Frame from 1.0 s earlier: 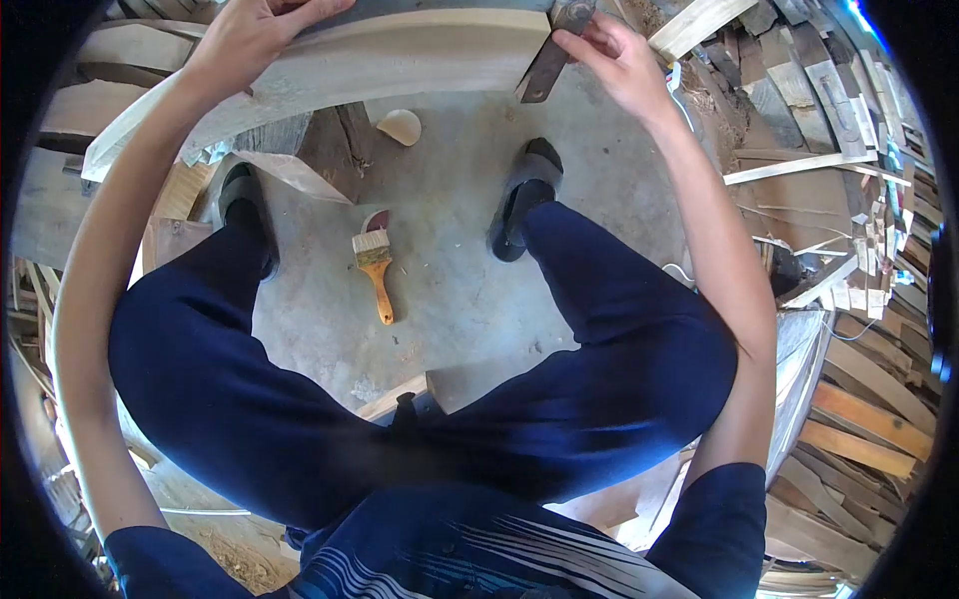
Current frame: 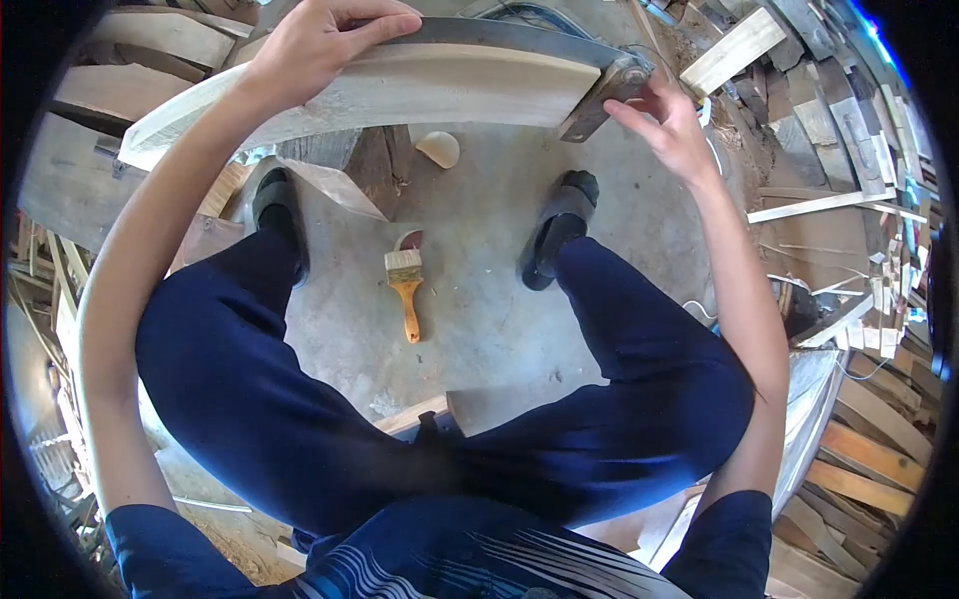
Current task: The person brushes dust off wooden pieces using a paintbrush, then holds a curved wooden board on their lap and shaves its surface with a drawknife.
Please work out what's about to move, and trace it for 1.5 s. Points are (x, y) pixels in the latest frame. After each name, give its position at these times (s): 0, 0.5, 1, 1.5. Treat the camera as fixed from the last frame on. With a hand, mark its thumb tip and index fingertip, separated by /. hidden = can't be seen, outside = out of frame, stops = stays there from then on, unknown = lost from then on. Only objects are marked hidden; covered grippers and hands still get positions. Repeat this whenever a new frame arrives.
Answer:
right hand: (610, 109)/(619, 92) (605, 108)/(608, 85) (607, 110)/(603, 86) (590, 129)/(586, 103)

